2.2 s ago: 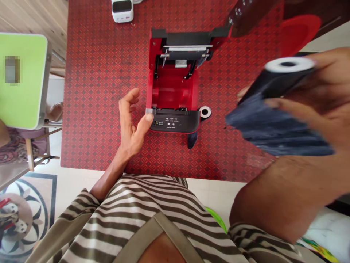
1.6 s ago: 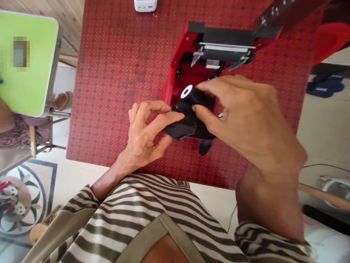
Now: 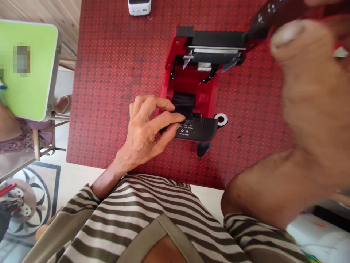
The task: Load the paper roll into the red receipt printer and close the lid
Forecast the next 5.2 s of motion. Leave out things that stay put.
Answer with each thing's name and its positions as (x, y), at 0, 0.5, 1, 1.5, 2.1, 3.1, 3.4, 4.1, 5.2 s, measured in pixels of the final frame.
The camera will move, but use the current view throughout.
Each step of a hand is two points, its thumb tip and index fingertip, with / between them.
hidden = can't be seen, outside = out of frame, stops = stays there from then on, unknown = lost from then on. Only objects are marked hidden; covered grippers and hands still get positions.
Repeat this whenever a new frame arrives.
red and black receipt printer: (192, 91) (192, 92) (194, 100) (195, 101) (193, 100) (191, 101) (190, 101) (190, 101) (190, 90)
left hand: (175, 119)/(183, 121) (179, 124)/(186, 125) (181, 125)/(188, 126) (182, 129)/(198, 127) (189, 127)/(200, 128) (166, 108)/(153, 79) (161, 110)/(157, 86) (158, 117)/(161, 89) (162, 119)/(159, 97)

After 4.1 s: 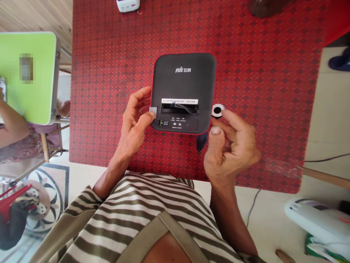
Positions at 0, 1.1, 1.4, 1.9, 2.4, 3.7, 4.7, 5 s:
red and black receipt printer: (183, 94) (181, 83) (181, 75) (178, 74) (181, 81) (184, 86) (180, 76) (174, 76)
black paper roll with white core: hidden (176, 96) (175, 93) (177, 91) (202, 87) (218, 72) stops
black paper roll with white core: (217, 112) (217, 112) (217, 112) (217, 112) (217, 112) (217, 112) (179, 93) (180, 92)
left hand: (151, 112)/(153, 85) (154, 115)/(151, 92) (154, 116)/(151, 93) (155, 116)/(152, 94) (154, 114)/(153, 93) (153, 112)/(151, 92) (154, 115)/(152, 94) (152, 121)/(147, 93)
right hand: (212, 129)/(222, 109) (194, 97)/(185, 93) (174, 93)/(170, 94) (174, 90)/(170, 91) (192, 95)/(188, 87) (220, 102)/(223, 92) (179, 95)/(166, 96) (179, 93)/(172, 99)

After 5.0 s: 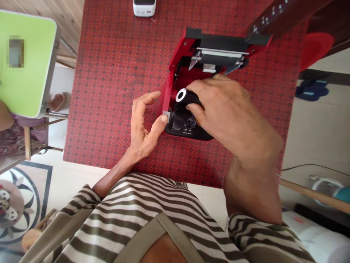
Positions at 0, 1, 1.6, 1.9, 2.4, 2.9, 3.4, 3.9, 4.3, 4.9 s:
red and black receipt printer: (191, 83) (194, 86) (194, 86) (194, 86) (194, 86) (194, 86) (194, 86) (196, 88) (200, 99) (198, 101)
left hand: (166, 124)/(161, 96) (173, 113)/(174, 110) (179, 118)/(188, 120) (182, 125)/(189, 124) (175, 128)/(188, 127) (179, 127)/(187, 127) (177, 128)/(189, 126) (180, 129)/(188, 127) (181, 131)/(190, 128) (181, 105)/(171, 79)
right hand: (188, 100)/(180, 105) (196, 100)/(174, 105) (203, 121)/(190, 121) (201, 129)/(191, 120) (196, 97)/(184, 107) (187, 98)/(183, 108) (187, 100)/(180, 104) (248, 44)/(239, 19) (228, 105)/(204, 104) (209, 123)/(198, 111)

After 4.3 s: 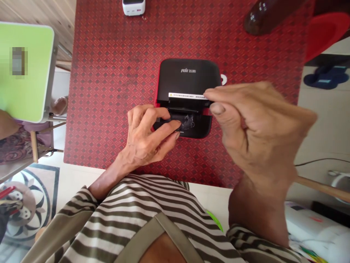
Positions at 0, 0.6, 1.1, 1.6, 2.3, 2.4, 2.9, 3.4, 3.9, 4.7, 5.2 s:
red and black receipt printer: (187, 97) (185, 99) (184, 98) (184, 99) (186, 99) (186, 98) (185, 90) (182, 79) (183, 84) (184, 92) (184, 92)
black paper roll with white core: hidden hidden hidden hidden hidden hidden (178, 100) (177, 96) (190, 99) (209, 116) (209, 116)
left hand: (172, 130)/(180, 127) (168, 104)/(157, 79) (162, 102)/(151, 80) (158, 117)/(154, 96) (160, 116)/(153, 97) (158, 115)/(152, 97) (157, 117)/(154, 98) (159, 114)/(154, 98) (159, 114)/(154, 98) (155, 115)/(155, 97) (155, 114)/(156, 97)
right hand: (215, 102)/(193, 102) (200, 120)/(188, 109) (197, 125)/(189, 107) (217, 134)/(230, 108) (202, 141)/(206, 117) (202, 140)/(207, 115) (218, 117)/(213, 101) (165, 101)/(168, 100) (187, 105)/(180, 96) (194, 123)/(198, 114) (210, 102)/(223, 79)

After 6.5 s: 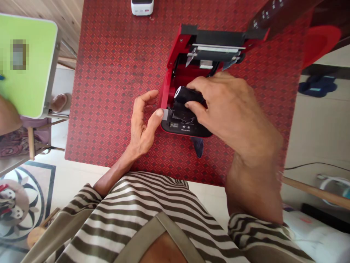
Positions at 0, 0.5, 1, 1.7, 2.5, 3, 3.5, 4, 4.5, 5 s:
red and black receipt printer: (189, 83) (191, 86) (191, 86) (191, 86) (191, 86) (191, 86) (190, 88) (193, 96) (192, 97) (189, 98)
black paper roll with white core: (189, 96) (184, 96) (185, 97) (199, 93) (194, 98) (189, 97) (188, 98) hidden hidden hidden
left hand: (157, 115)/(156, 94) (178, 131)/(172, 105) (181, 125)/(173, 107) (182, 114)/(181, 99) (183, 119)/(184, 116) (183, 116)/(187, 117) (177, 116)/(186, 119) (178, 114)/(190, 121) (192, 121)/(191, 109) (160, 101)/(152, 75)
right hand: (185, 104)/(183, 102) (167, 96)/(180, 98) (187, 96)/(175, 101) (194, 103)/(187, 112) (199, 123)/(190, 122) (197, 120)/(190, 121) (239, 46)/(240, 3) (221, 102)/(199, 97) (205, 118)/(191, 107) (207, 120)/(192, 107)

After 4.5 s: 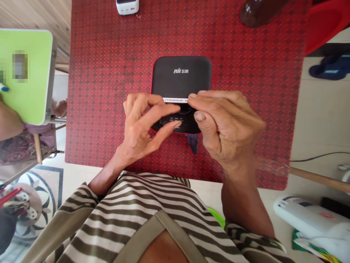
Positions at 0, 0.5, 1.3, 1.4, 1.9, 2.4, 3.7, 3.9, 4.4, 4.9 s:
red and black receipt printer: (181, 94) (182, 94) (181, 94) (180, 94) (181, 95) (181, 85) (180, 81) (180, 84) stops
black paper roll with white core: hidden hidden hidden hidden hidden (175, 93) (178, 95) (230, 78) (227, 79) (221, 82)
left hand: (178, 118)/(178, 106) (153, 99)/(142, 75) (153, 112)/(152, 95) stops
right hand: (192, 114)/(178, 104) (195, 115)/(177, 103) (202, 129)/(207, 107) (202, 129)/(207, 107) (201, 130)/(201, 113) (216, 120)/(212, 105) (180, 101)/(170, 93) (214, 92)/(219, 71) (217, 83)/(226, 75) (216, 101)/(232, 84)

